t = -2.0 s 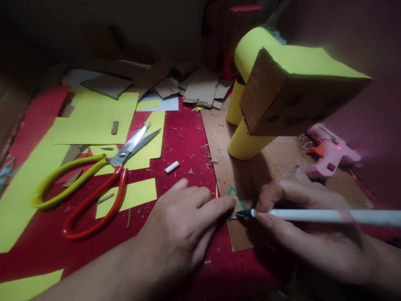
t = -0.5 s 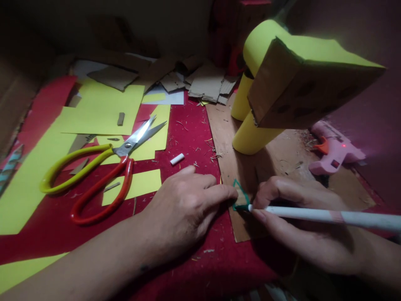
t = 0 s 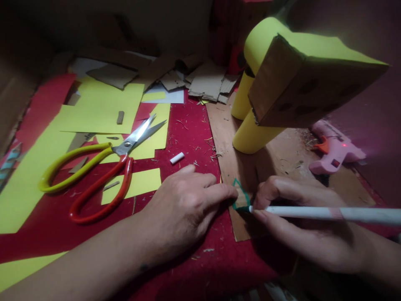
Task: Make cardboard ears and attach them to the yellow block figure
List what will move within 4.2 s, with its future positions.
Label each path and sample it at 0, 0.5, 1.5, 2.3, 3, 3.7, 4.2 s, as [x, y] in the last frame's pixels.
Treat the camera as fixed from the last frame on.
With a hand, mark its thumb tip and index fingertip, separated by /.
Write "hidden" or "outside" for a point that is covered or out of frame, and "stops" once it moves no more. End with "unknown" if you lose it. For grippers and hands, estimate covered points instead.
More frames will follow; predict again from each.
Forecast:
white marker with green tip: [327, 213] [325, 206] [325, 205] [324, 205] [326, 206] [322, 205] [321, 203]
left hand: [225, 198]/[236, 198] [226, 198]/[240, 196] [222, 195]/[240, 199] [222, 192]/[239, 195] [223, 191]/[237, 191] [226, 223]/[243, 208] [224, 220]/[244, 203]
right hand: [261, 211]/[266, 221] [257, 204]/[263, 211] [257, 202]/[262, 210] [255, 199]/[259, 204] [256, 199]/[259, 205] [255, 197]/[258, 203] [253, 195]/[256, 201]

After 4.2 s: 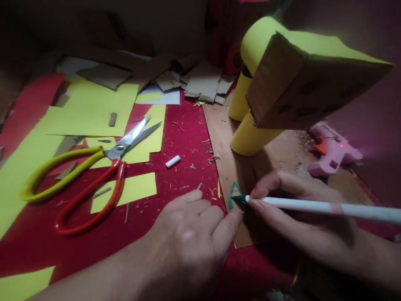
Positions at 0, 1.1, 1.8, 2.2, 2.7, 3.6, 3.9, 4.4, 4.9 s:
white marker with green tip: [324, 208] [324, 200] [338, 196] [344, 189] [338, 200] [333, 215] [328, 217] [335, 208] [379, 192]
left hand: [223, 227]/[243, 208] [225, 226]/[244, 209] [223, 224]/[242, 208] [245, 262]/[233, 284] [236, 261]/[244, 260] [222, 200]/[244, 202] [222, 203]/[242, 203] [222, 201]/[242, 202] [209, 183]/[220, 179]
right hand: [252, 200]/[255, 206] [252, 195]/[257, 196] [260, 183]/[267, 187] [264, 184]/[275, 190] [264, 204]/[274, 213] [259, 211]/[266, 219] [258, 213]/[264, 221] [259, 213]/[270, 221] [290, 194]/[307, 196]

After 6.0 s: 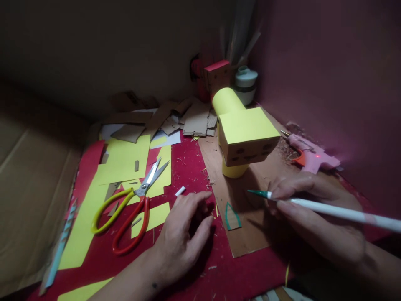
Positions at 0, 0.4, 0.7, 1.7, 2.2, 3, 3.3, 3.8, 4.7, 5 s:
white marker with green tip: [338, 213] [343, 218] [347, 217] [255, 244] [281, 247] [284, 224] [281, 225] stops
pointed cardboard ear with green outline: [232, 218] [232, 218] [232, 218] [193, 213] [189, 212] stops
left hand: [207, 219]/[212, 198] [219, 234]/[217, 198] [225, 238]/[222, 199] [194, 220]/[195, 192] [215, 243]/[225, 219] [238, 259]/[233, 218] [239, 258]/[233, 221] [236, 252]/[232, 221] stops
right hand: [275, 199]/[275, 199] [316, 215]/[292, 222] [289, 206]/[277, 203] [240, 226]/[237, 216] [251, 220]/[247, 223] [243, 207]/[243, 209] [240, 207]/[240, 210] stops

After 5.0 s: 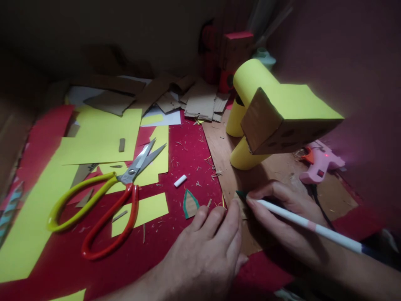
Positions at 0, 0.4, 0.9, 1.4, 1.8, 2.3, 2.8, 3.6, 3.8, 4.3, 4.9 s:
white marker with green tip: [303, 222] [308, 224] [314, 225] [308, 222] [313, 224] [319, 225] [310, 221] [314, 224] [317, 225] [309, 223] [315, 223]
right hand: [251, 200]/[252, 204] [255, 201]/[256, 209] [260, 202]/[261, 212] [253, 199]/[254, 206] [257, 201]/[259, 210] [261, 202]/[264, 214] [255, 201]/[256, 206] [259, 202]/[260, 212] [261, 202]/[262, 213] [255, 201]/[255, 206] [260, 201]/[261, 211]

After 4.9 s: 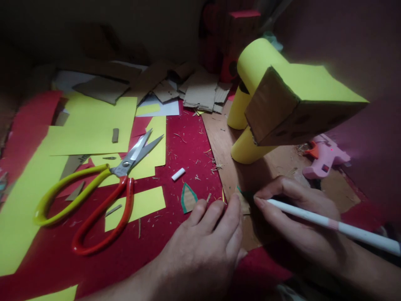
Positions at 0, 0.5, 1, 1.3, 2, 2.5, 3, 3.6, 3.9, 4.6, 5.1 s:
white marker with green tip: [321, 220] [319, 218] [324, 219] [317, 218] [317, 218] [327, 216] [333, 221] [315, 217] [319, 220] [328, 221] [331, 221]
left hand: [244, 240]/[241, 214] [244, 241]/[242, 214] [243, 239]/[240, 213] [242, 241]/[241, 215] [242, 241]/[241, 215] [239, 239]/[241, 213] [242, 237]/[244, 207] [238, 235]/[245, 207] [240, 236]/[244, 208] [239, 235]/[244, 208] [238, 237]/[244, 211]
right hand: [262, 196]/[263, 206] [259, 195]/[260, 204] [260, 197]/[261, 205] [257, 196]/[257, 202] [257, 193]/[258, 199] [259, 196]/[263, 201] [266, 199]/[269, 206] [255, 195]/[255, 199] [259, 195]/[260, 202] [264, 198]/[266, 206] [266, 199]/[270, 209]

